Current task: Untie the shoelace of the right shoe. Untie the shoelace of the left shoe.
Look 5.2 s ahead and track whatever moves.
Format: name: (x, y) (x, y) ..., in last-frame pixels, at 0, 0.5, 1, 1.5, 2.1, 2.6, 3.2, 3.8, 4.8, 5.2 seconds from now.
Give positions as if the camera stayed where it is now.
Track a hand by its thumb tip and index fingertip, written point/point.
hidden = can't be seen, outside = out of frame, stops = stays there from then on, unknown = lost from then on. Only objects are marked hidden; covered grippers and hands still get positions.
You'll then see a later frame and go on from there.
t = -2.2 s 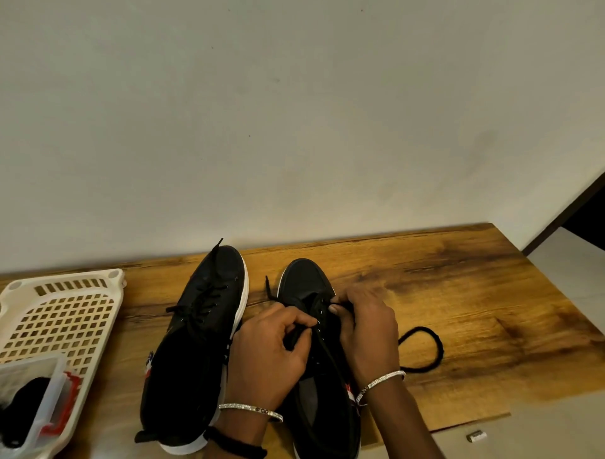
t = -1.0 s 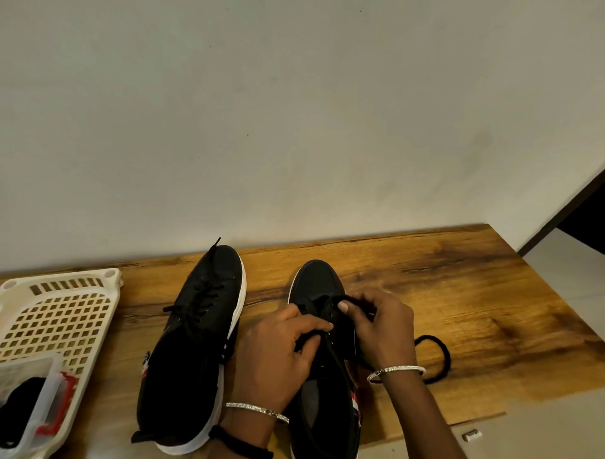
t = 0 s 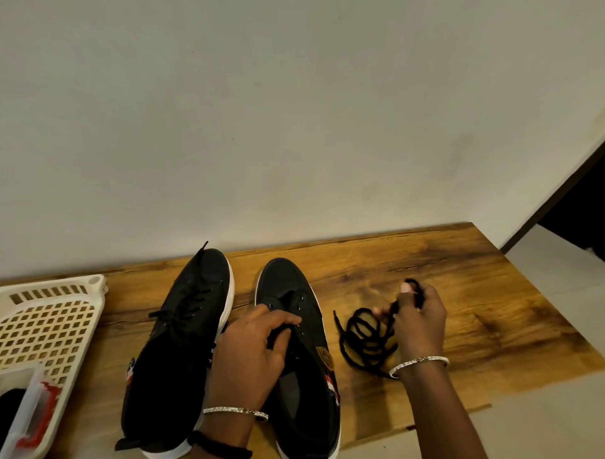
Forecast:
black sneaker with white sole: (299, 358) (306, 363) (303, 343) (303, 343) (303, 343) (303, 343) (304, 348) (368, 327) (356, 336) (356, 336)
black shoelace: (371, 333) (358, 337) (377, 334) (511, 282) (474, 312) (480, 313) stops
black sneaker with white sole: (176, 353) (176, 353) (176, 353) (176, 353) (176, 353) (176, 353) (176, 353) (176, 353) (160, 342) (183, 357)
left hand: (288, 335)/(301, 320) (300, 310)/(308, 302) (368, 307)/(375, 302) (378, 307)/(387, 302) (365, 313)/(378, 306) (294, 305)/(301, 291) (272, 337)/(272, 316) (340, 333)/(330, 306) (126, 341)/(111, 317) (136, 349)/(147, 347)
right hand: (406, 285)/(401, 285) (350, 361)/(364, 307) (398, 336)/(381, 323) (515, 275)/(522, 261) (498, 316)/(487, 288) (363, 339)/(370, 323) (335, 361)/(325, 317) (393, 337)/(397, 314) (239, 345)/(230, 333) (207, 349)/(207, 324)

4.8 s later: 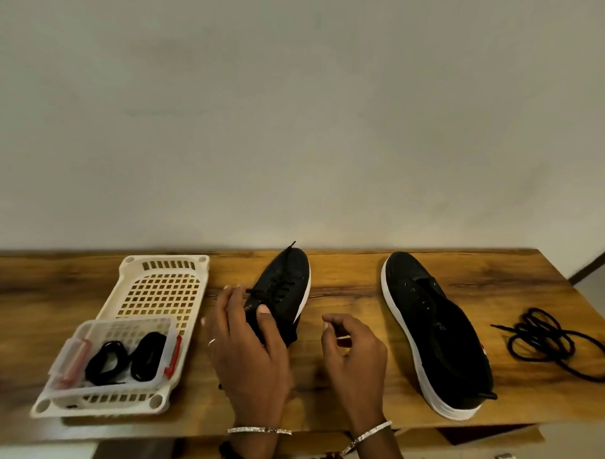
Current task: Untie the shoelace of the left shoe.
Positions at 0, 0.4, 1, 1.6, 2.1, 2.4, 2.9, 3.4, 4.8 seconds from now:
black sneaker with white sole: (272, 312) (281, 329) (326, 338) (321, 337) (330, 339) stops
black shoelace: (274, 292) (274, 292) (274, 292) (317, 297) (324, 302) (341, 307) (336, 313) (330, 309) (317, 312)
left hand: (259, 305)/(243, 286) (254, 314)/(257, 316) (313, 321)/(306, 333) (327, 330)/(311, 298) (320, 331)/(311, 304) (319, 331)/(311, 304) (324, 326)/(317, 299) (323, 314)/(320, 316) (278, 314)/(282, 286)
right hand: (326, 326)/(322, 315) (303, 325)/(303, 305) (358, 332)/(348, 323) (327, 304)/(328, 301) (348, 293)/(339, 299) (402, 280)/(403, 283) (362, 303)/(363, 299) (350, 308)/(347, 310) (344, 311)/(342, 312)

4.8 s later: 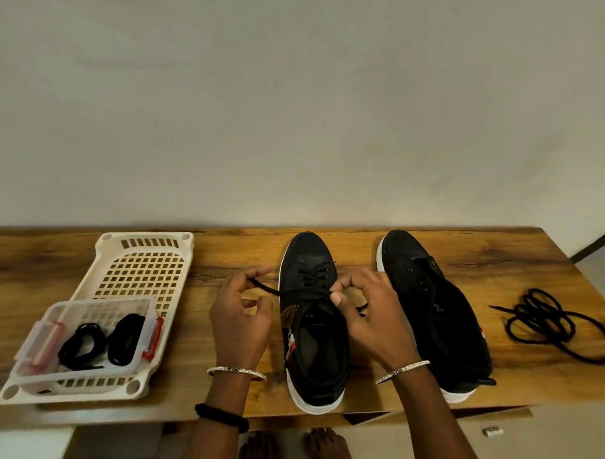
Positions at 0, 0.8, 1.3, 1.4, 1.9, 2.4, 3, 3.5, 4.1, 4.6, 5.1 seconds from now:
black shoelace: (307, 292) (325, 287) (325, 281) (322, 286) (318, 283) (320, 285) (318, 285) (323, 286) (329, 277) (318, 288) (321, 282)
left hand: (264, 296)/(267, 266) (298, 288)/(311, 276) (315, 298)/(328, 279) (303, 296)/(308, 274) (315, 293)/(315, 289) (315, 299)/(315, 292) (311, 289)/(310, 289) (307, 288)/(307, 288) (322, 287)/(320, 274) (234, 292)/(234, 290) (301, 290)/(314, 275)
right hand: (334, 293)/(333, 294) (355, 287)/(357, 280) (325, 290)/(327, 282) (340, 286)/(339, 287) (324, 296)/(318, 288) (327, 290)/(325, 293) (327, 293)/(323, 286) (348, 282)/(352, 279) (367, 268)/(361, 245) (386, 264)/(389, 243) (340, 289)/(327, 275)

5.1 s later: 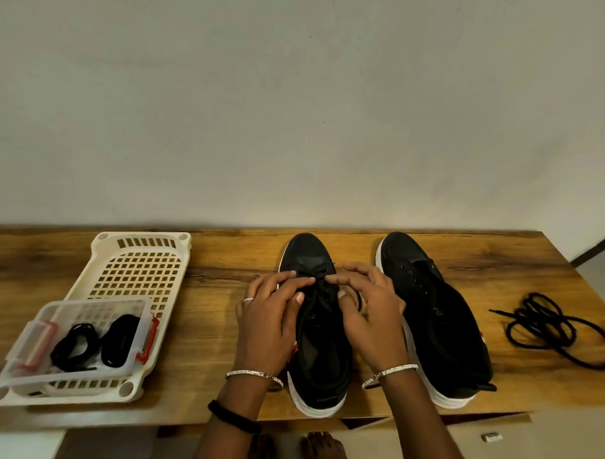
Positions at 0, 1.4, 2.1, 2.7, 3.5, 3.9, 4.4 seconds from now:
left hand: (299, 291)/(313, 277) (311, 304)/(306, 296) (307, 298)/(303, 282) (309, 295)/(309, 273) (300, 278)/(299, 277) (321, 292)/(321, 277) (275, 280)/(278, 276)
right hand: (338, 291)/(325, 277) (328, 295)/(332, 299) (319, 307)/(324, 291) (325, 290)/(330, 290) stops

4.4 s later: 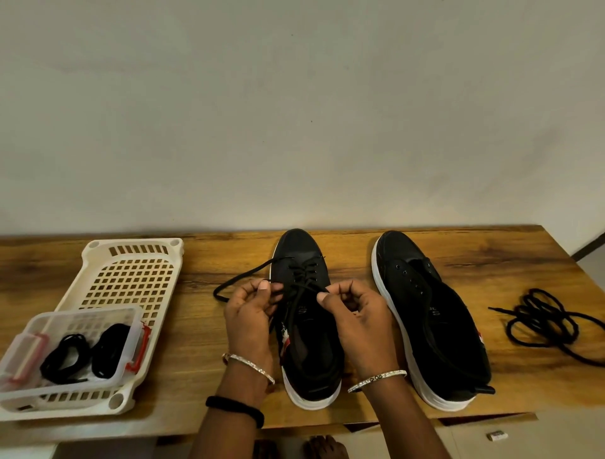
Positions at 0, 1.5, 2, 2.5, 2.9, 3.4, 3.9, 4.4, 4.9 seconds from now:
black sneaker with white sole: (306, 320) (306, 320) (306, 320) (306, 320) (306, 320) (306, 320) (306, 320) (306, 320) (289, 321)
left hand: (268, 284)/(270, 280) (277, 277)/(280, 272) (307, 294)/(307, 283) (266, 275)/(274, 270) (307, 295)/(307, 283) (253, 273)/(256, 271) (297, 281)/(301, 281) (287, 285)/(269, 270) (292, 299)/(285, 302)
right hand: (320, 295)/(323, 295) (318, 295)/(323, 294) (317, 296)/(322, 295) (317, 296)/(320, 294) (318, 296)/(321, 294) (318, 296)/(321, 295) (319, 296)/(322, 295) (320, 294)/(319, 281) (295, 297)/(294, 279)

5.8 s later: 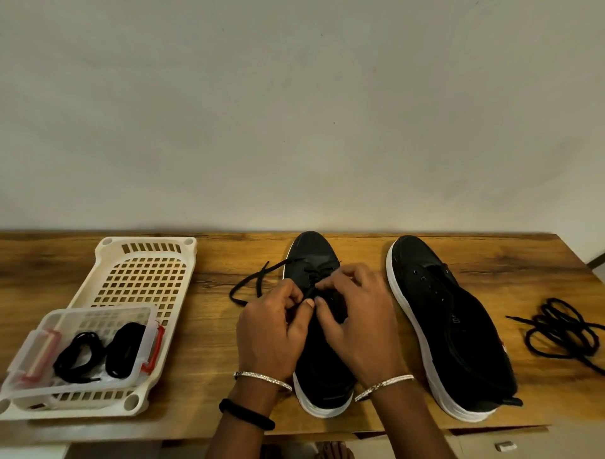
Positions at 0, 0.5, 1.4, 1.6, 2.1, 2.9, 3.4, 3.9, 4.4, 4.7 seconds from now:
black sneaker with white sole: (315, 326) (320, 324) (321, 324) (319, 325) (324, 325) (324, 325) (319, 325) (322, 325) (331, 325) (333, 333)
black shoelace: (311, 287) (319, 288) (319, 287) (314, 287) (323, 288) (323, 287) (316, 283) (321, 283) (329, 288) (329, 293)
left hand: (311, 296)/(305, 304) (309, 299)/(302, 307) (309, 296)/(302, 306) (308, 298)/(302, 306) (309, 297)/(304, 307) (309, 297)/(305, 307) (310, 298)/(305, 307) (312, 297)/(305, 305) (311, 298)/(313, 283) (323, 298)/(317, 299)
right hand: (317, 300)/(319, 282) (355, 281)/(357, 280) (331, 287)/(337, 266) (317, 302)/(318, 292) (351, 285)/(360, 273) (351, 284)/(356, 279) (324, 293)/(323, 296) (327, 295)/(331, 283) (340, 295)/(339, 291) (339, 302)/(342, 298)

